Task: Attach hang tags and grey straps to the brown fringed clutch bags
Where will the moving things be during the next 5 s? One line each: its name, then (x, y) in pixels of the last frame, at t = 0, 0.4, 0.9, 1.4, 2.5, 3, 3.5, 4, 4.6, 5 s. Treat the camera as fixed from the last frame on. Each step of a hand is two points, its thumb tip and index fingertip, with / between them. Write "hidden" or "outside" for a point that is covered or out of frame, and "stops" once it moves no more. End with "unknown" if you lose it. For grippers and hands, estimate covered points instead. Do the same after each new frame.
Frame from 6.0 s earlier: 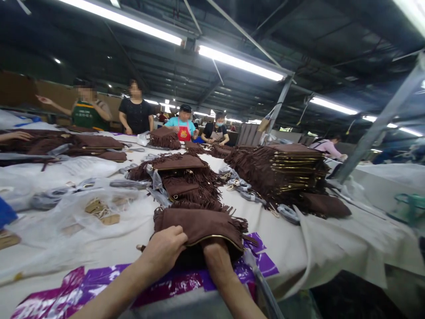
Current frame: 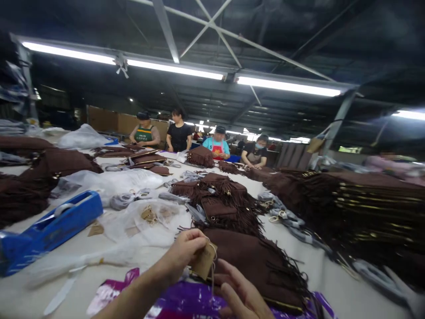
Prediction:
brown fringed clutch bag: (249, 264) (249, 264) (249, 264) (249, 264) (249, 264) (236, 255) (242, 261) (238, 267) stops
kraft paper hang tag: (203, 261) outside outside hidden hidden hidden hidden hidden hidden hidden
left hand: (207, 242)/(205, 248) (243, 308)/(234, 310) outside outside outside (289, 255)/(296, 256) outside outside outside outside
right hand: (222, 283)/(213, 264) outside/(240, 295) outside outside outside outside unknown

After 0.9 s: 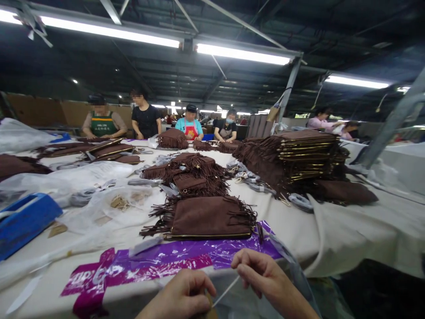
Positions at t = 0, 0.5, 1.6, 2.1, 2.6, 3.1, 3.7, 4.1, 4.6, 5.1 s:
left hand: (207, 310)/(215, 305) (231, 313)/outside (265, 247)/(258, 247) (243, 203)/(248, 203) (246, 243)/(240, 252) (222, 257)/(232, 250) (226, 256)/(227, 249) (226, 258)/(228, 252) (226, 260)/(229, 252) (232, 253)/(228, 259)
right hand: (237, 265)/(240, 277) (273, 286)/(262, 270) (279, 249)/(277, 259) (278, 246)/(278, 254) unknown

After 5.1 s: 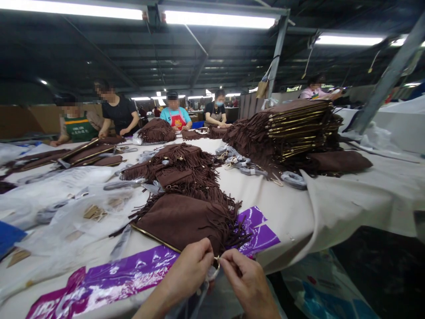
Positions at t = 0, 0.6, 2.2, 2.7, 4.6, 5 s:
kraft paper hang tag: hidden hidden (239, 276) (248, 276) hidden hidden
left hand: (215, 253)/(212, 262) (209, 257)/(218, 251) (221, 244)/(222, 256) (212, 232)/(212, 235) (102, 237)/(111, 212) (57, 278)/(66, 258)
right hand: (221, 259)/(222, 270) (222, 260)/(223, 273) (225, 237)/(225, 246) (239, 238)/(232, 239) unknown

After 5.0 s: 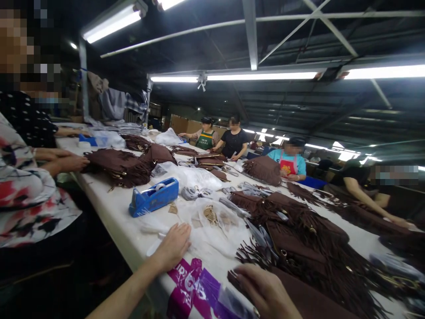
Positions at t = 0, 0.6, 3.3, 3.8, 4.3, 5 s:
brown fringed clutch bag: (309, 300) (309, 300) (309, 300) outside outside outside

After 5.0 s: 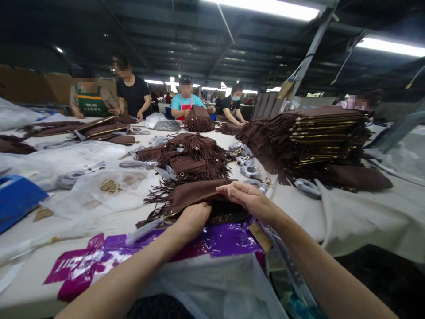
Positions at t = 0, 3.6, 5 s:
coiled grey strap: (255, 185) (255, 185) (207, 187)
left hand: (205, 214)/(212, 212) (230, 200)/(232, 205) (202, 191)/(208, 190)
right hand: (229, 189)/(225, 196) (238, 209)/(230, 204) (236, 208)/(237, 210)

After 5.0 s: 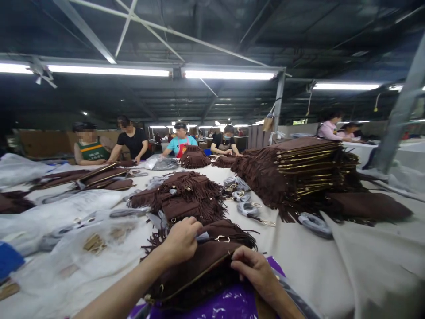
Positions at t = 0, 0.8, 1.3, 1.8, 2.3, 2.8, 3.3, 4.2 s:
brown fringed clutch bag: (203, 261) (189, 259) (189, 260) (190, 262) (187, 264) (187, 264) (187, 266) (192, 269)
left hand: (193, 242)/(200, 239) (215, 238)/(224, 238) (225, 246)/(232, 253) (228, 246)/(230, 249) (227, 243)/(229, 248) (231, 253)/(233, 260) (234, 263)/(235, 270) (234, 268)/(234, 276)
right hand: (232, 264)/(234, 266) (230, 251)/(234, 258) (228, 246)/(232, 257) (227, 250)/(231, 259) (252, 273)/(247, 259) (248, 264)/(241, 262) (245, 264)/(241, 272) (240, 266)/(247, 286)

